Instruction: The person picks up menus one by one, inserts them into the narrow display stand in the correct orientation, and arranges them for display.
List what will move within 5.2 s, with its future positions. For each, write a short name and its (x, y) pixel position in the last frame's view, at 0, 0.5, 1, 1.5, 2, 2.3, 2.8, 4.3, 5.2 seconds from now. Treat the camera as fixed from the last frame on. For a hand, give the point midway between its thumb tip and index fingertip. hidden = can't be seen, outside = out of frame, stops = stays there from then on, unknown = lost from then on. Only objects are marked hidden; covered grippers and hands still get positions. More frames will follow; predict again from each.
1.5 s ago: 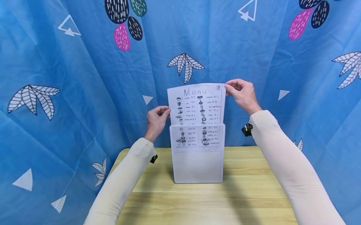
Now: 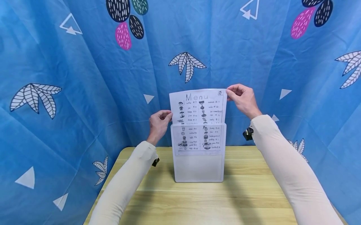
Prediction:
white handwritten paper menu: (198, 124) (198, 126) (198, 128) (198, 128) (197, 129) (197, 129) (197, 130) (196, 133) (197, 135)
right hand: (224, 90) (224, 93) (224, 95) (224, 95) (222, 97) (221, 97) (221, 97) (220, 100) (218, 103)

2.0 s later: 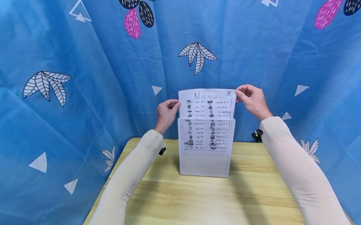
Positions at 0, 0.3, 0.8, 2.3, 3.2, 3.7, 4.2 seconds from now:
right hand: (234, 91) (233, 91) (232, 92) (231, 95) (229, 98) stops

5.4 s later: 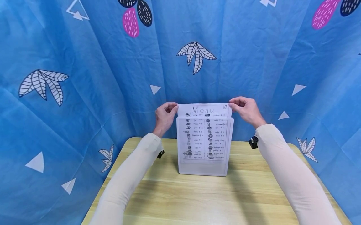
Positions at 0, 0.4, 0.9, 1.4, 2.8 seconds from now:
white handwritten paper menu: (203, 136) (203, 137) (203, 138) (203, 141) (203, 145)
left hand: (175, 105) (176, 107) (176, 109) (176, 111) (177, 114)
right hand: (228, 104) (228, 106) (228, 108) (227, 110) (227, 116)

